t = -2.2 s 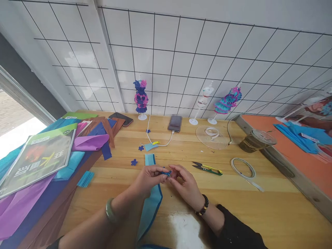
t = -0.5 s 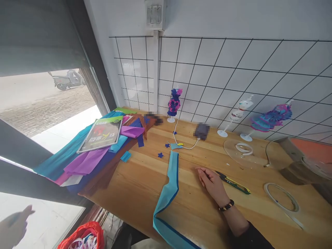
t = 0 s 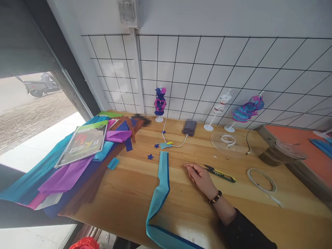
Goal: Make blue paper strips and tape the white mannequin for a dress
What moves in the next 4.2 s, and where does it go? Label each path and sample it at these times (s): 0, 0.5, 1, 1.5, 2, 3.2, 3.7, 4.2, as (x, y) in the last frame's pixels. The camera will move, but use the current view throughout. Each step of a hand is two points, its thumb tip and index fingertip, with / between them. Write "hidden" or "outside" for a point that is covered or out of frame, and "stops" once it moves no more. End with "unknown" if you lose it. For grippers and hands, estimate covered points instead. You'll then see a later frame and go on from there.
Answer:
long light blue paper strip with dark blue edge: (152, 214) (152, 214) (151, 213) (156, 212) (167, 196) (173, 175) (175, 170) (166, 166)
right hand: (188, 167)/(184, 168) (187, 168)/(188, 176) (190, 165)/(187, 170) (195, 163)/(190, 160) (210, 155)/(208, 162) (236, 154)/(231, 154) (232, 154)/(230, 157) (222, 154)/(222, 151)

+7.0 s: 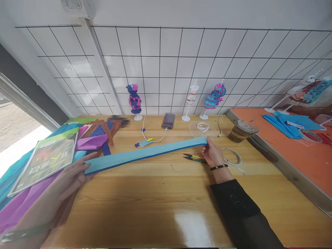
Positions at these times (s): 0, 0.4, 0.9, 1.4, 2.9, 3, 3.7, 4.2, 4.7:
long light blue paper strip with dark blue edge: (149, 152) (160, 150) (159, 167) (156, 169) stops
left hand: (95, 163)/(99, 152) (107, 158)/(108, 149) (108, 173)/(105, 162) (106, 179)/(97, 165) (137, 191)/(140, 182) (137, 191)/(140, 182) (142, 191)/(143, 179) stops
right hand: (207, 137)/(206, 142) (213, 137)/(215, 142) (224, 140)/(224, 141) (163, 174)/(160, 170) (153, 184)/(148, 180) (154, 184)/(148, 180) (155, 185)/(147, 181) (156, 185)/(149, 181) (169, 179)/(163, 173)

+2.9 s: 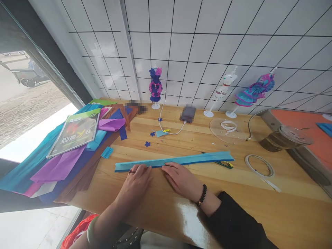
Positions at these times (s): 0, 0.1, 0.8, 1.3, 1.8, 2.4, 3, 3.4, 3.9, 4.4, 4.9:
left hand: (150, 178)/(153, 170) (150, 178)/(153, 171) (155, 180)/(156, 168) (154, 179)/(156, 167) (154, 179)/(155, 168) (153, 178)/(154, 168) (152, 177)/(153, 167) (153, 177)/(154, 167) (152, 178)/(153, 168) (128, 176)/(130, 169) (122, 170)/(125, 169)
right hand: (167, 176)/(162, 170) (167, 176)/(162, 171) (168, 177)/(160, 171) (169, 177)/(162, 171) (184, 175)/(177, 167) (197, 173)/(190, 164) (207, 170)/(201, 162) (192, 173)/(186, 164) (164, 180)/(158, 170) stops

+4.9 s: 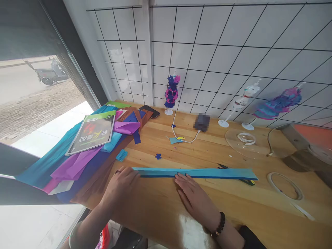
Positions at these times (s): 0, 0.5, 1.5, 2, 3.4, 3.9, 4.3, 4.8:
dark blue paper flower: (158, 156) (159, 155) (121, 136) hidden hidden hidden hidden hidden
left hand: (138, 175)/(140, 174) (158, 156)/(157, 154) (122, 139)/(121, 130) (121, 141)/(122, 130) (133, 150)/(133, 147) (133, 149)/(132, 143) (133, 149)/(133, 143) (133, 149)/(135, 146)

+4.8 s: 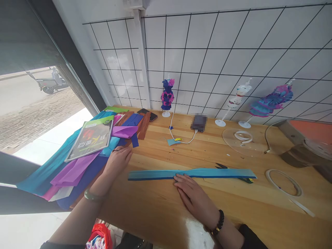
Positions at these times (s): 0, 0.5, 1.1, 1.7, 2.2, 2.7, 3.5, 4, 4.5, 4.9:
long light blue paper strip with dark blue edge: (189, 173) (188, 172) (187, 172) (182, 171) (180, 172) (178, 170) (179, 163) (184, 164) (189, 164) (194, 161)
left hand: (131, 153)/(133, 150) (155, 164)/(155, 158) (171, 169)/(172, 173) (170, 168)/(170, 171) (169, 173)/(170, 174) (169, 171)/(169, 173) (165, 164)/(168, 165) (164, 163)/(167, 163) (161, 160)/(159, 163) (162, 153)/(158, 155)
right hand: (182, 191)/(174, 186) (182, 189)/(174, 186) (181, 190)/(173, 186) (179, 187)/(172, 184) (185, 184)/(177, 180) (191, 178)/(183, 168) (211, 164)/(205, 159) (228, 164)/(222, 160) (240, 165)/(238, 162) (242, 166)/(243, 161)

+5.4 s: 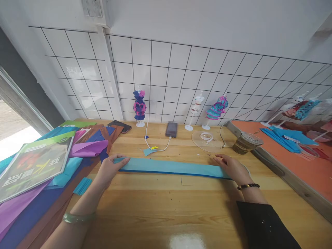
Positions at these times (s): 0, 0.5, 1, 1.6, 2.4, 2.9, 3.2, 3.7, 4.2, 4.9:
long light blue paper strip with dark blue edge: (174, 168) (175, 172) (173, 175) (172, 174) (173, 171) (172, 171) (168, 173) stops
small white mannequin on a stand: (195, 111) (195, 111) (195, 111) (195, 111) (195, 111) (195, 111) (195, 111) (195, 111) (195, 111) (167, 122)
left hand: (130, 158)/(126, 159) (132, 158)/(129, 164) (132, 161)/(129, 166) (131, 161)/(129, 165) (129, 159)/(129, 167) (127, 160)/(127, 166) (122, 159)/(124, 162) (123, 157)/(123, 156) (121, 155)/(124, 155) (129, 158)/(132, 155)
right hand: (215, 159)/(215, 158) (215, 158)/(214, 158) (188, 166)/(183, 161) (175, 173)/(171, 170) (165, 184)/(162, 174) (166, 182)/(162, 175) (168, 181)/(164, 174) (188, 132)/(187, 131) (190, 116)/(193, 115) (164, 136)/(169, 140)

